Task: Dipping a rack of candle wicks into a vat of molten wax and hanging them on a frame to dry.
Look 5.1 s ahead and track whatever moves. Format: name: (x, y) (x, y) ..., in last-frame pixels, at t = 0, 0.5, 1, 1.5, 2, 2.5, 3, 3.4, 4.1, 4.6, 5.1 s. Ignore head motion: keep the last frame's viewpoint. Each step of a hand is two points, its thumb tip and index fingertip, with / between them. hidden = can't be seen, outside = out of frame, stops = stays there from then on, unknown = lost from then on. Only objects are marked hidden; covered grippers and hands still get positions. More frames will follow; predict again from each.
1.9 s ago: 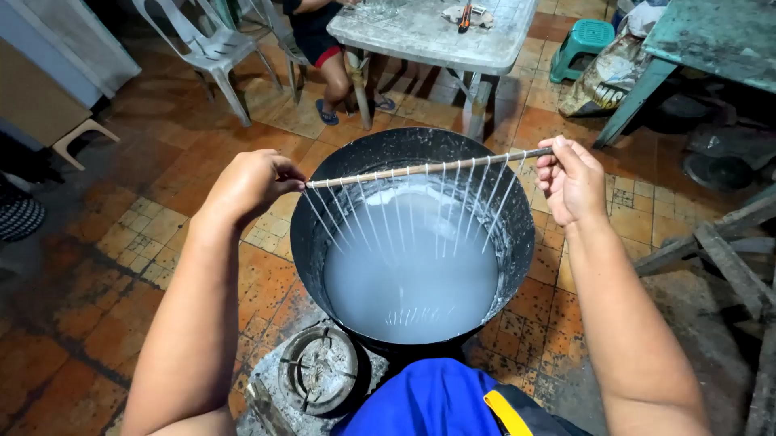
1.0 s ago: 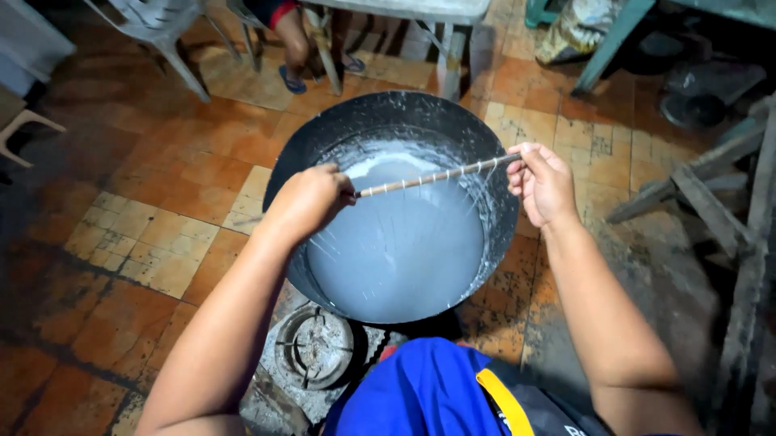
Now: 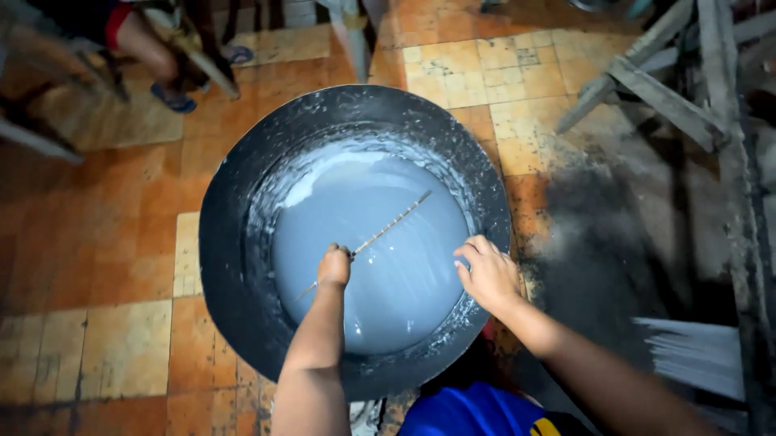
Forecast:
wooden rod with hanging white wicks: (366, 243) (363, 240) (360, 244) (331, 215) (245, 151) (158, 75) (169, 70) (333, 236) (356, 248) (356, 239) (360, 234)
left hand: (354, 258)/(348, 257) (352, 252)/(347, 251) (350, 254)/(346, 254) (311, 226)/(309, 228) (195, 147)/(205, 152) (130, 131)/(76, 109) (148, 126)/(109, 105) (301, 256)/(297, 254) (348, 258)/(343, 258) (349, 248)/(343, 248) (350, 245)/(344, 245)
right hand: (457, 266)/(457, 257) (459, 262)/(459, 256) (456, 262)/(457, 258) (451, 264)/(451, 258) (448, 266)/(447, 261) (445, 269)/(446, 270) (445, 270)/(445, 273) (443, 274)/(447, 272) (455, 273)/(452, 270) (455, 268)/(454, 268) (447, 265)/(446, 257)

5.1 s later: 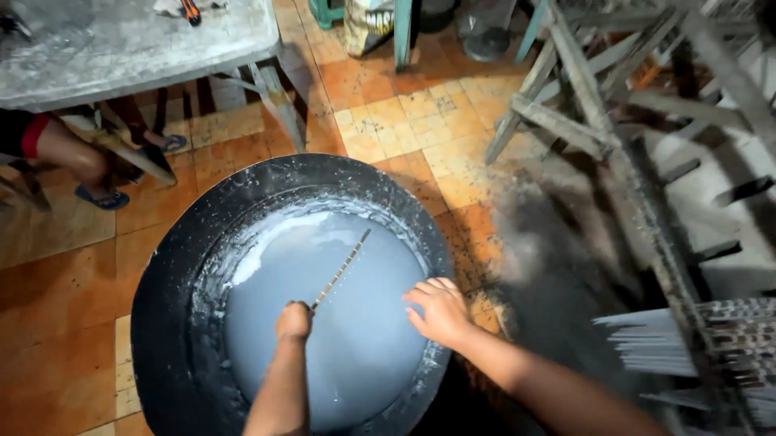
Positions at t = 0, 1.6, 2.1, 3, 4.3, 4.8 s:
wooden rod with hanging white wicks: (323, 297) (271, 363) (264, 386) hidden hidden hidden
left hand: (314, 311)/(308, 312) (216, 401)/(216, 380) (236, 435)/(205, 393) outside unknown
right hand: (410, 310)/(407, 302) outside outside unknown

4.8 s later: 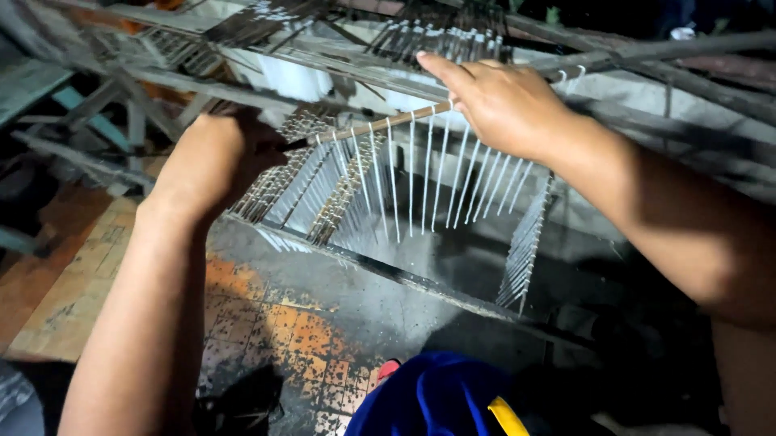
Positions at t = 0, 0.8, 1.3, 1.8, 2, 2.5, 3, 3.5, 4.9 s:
wooden rod with hanging white wicks: (406, 117) (415, 147) (444, 175) (457, 209) (458, 210) (429, 198) (376, 138) (311, 50) (319, 155)
left hand: (283, 160)/(287, 146) (328, 174)/(318, 180) (364, 213)/(366, 213) (400, 264)/(401, 260) (407, 271)/(407, 267) (391, 261)/(389, 261) (314, 206)/(319, 209) (248, 117)/(241, 125) (285, 203)/(285, 209)
right hand: (457, 100)/(424, 56) (470, 133)/(465, 81) (535, 260)/(547, 236) (563, 307)/(572, 287) (565, 308)/(574, 287) (542, 303)/(545, 283) (502, 292)/(505, 272) (470, 282)/(474, 263) (451, 287)/(459, 270)

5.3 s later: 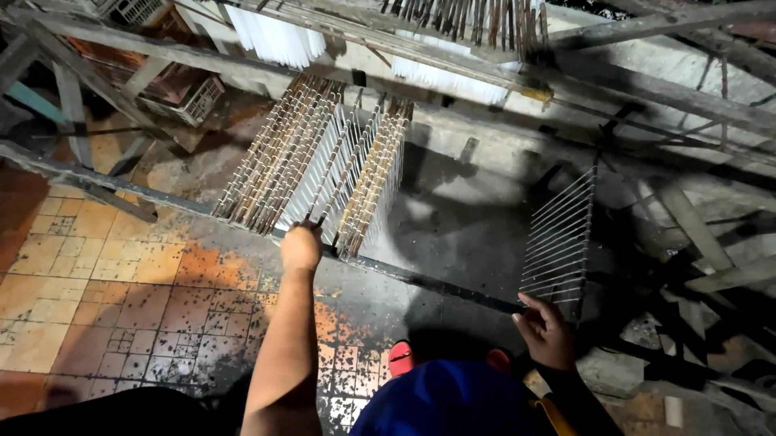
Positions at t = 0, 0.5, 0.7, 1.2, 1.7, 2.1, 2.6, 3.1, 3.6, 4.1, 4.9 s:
wooden rod with hanging white wicks: (349, 167) (356, 165) (356, 164) (357, 164) (357, 165) (356, 166) (347, 144) (379, 52) (572, 136) (561, 215) (563, 226)
left hand: (319, 228)/(316, 231) (329, 233)/(324, 233) (330, 234)/(324, 237) (333, 234)/(327, 237) (331, 234)/(326, 238) (334, 233)/(327, 233) (317, 220)/(311, 219) (316, 153)/(296, 154) (499, 240)/(478, 246) (523, 290)/(515, 286) (539, 295)/(530, 293)
right hand: (515, 320)/(520, 296) (514, 322)/(519, 299) (515, 323)/(520, 300) (515, 323)/(519, 300) (514, 323)/(518, 299) (513, 321)/(518, 297) (535, 321)/(541, 298) (624, 309)/(627, 289) (667, 320)/(669, 300) (657, 321)/(658, 300) (652, 324)/(651, 302)

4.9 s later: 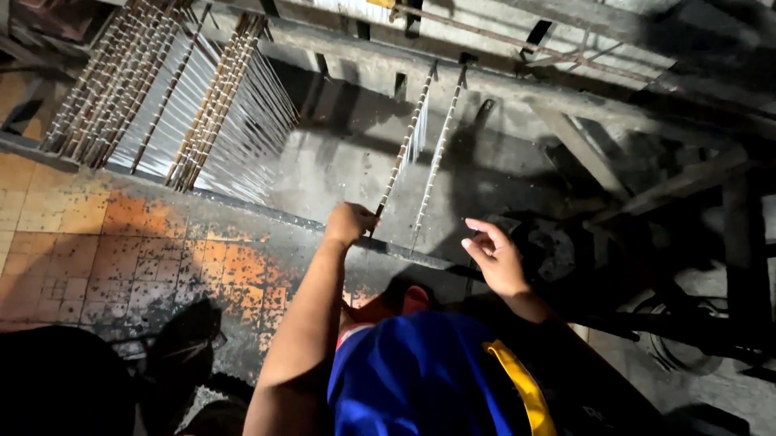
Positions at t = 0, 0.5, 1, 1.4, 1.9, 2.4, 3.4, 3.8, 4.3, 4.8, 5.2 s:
left hand: (379, 219)/(375, 218) (391, 223)/(389, 223) (392, 228)/(390, 229) (395, 229)/(390, 231) (392, 229)/(387, 229) (391, 231)/(386, 232) (395, 233)/(390, 232) (396, 233)/(390, 232) (394, 232)/(388, 231) (391, 230)/(387, 230) (387, 230)/(382, 230)

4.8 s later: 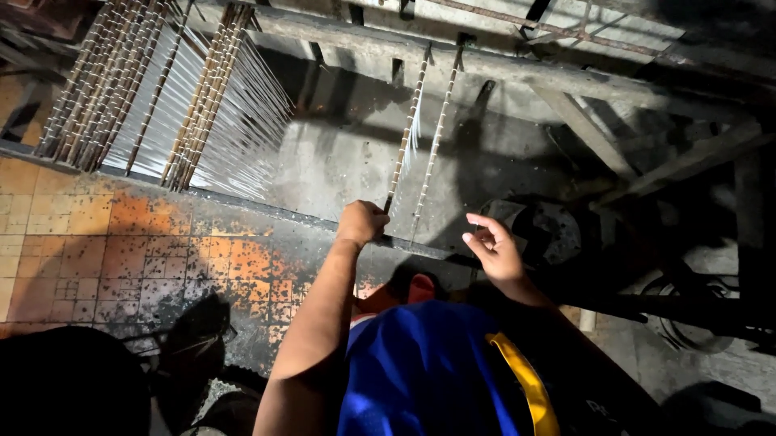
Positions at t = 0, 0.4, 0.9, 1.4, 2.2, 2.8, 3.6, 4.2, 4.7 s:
left hand: (389, 220)/(384, 220) (384, 220)/(380, 219) (385, 220)/(378, 220) (381, 218)/(377, 221) (295, 206)/(294, 209) (206, 232)/(209, 239) (177, 169)/(180, 166) (170, 168)/(174, 163) (170, 167)/(173, 166)
right hand: (466, 236)/(469, 216) (467, 236)/(470, 216) (465, 236)/(469, 216) (459, 232)/(462, 212) (456, 231)/(458, 211) (388, 227)/(388, 222) (310, 242)/(319, 247) (312, 245)/(324, 257) (302, 258)/(301, 255)

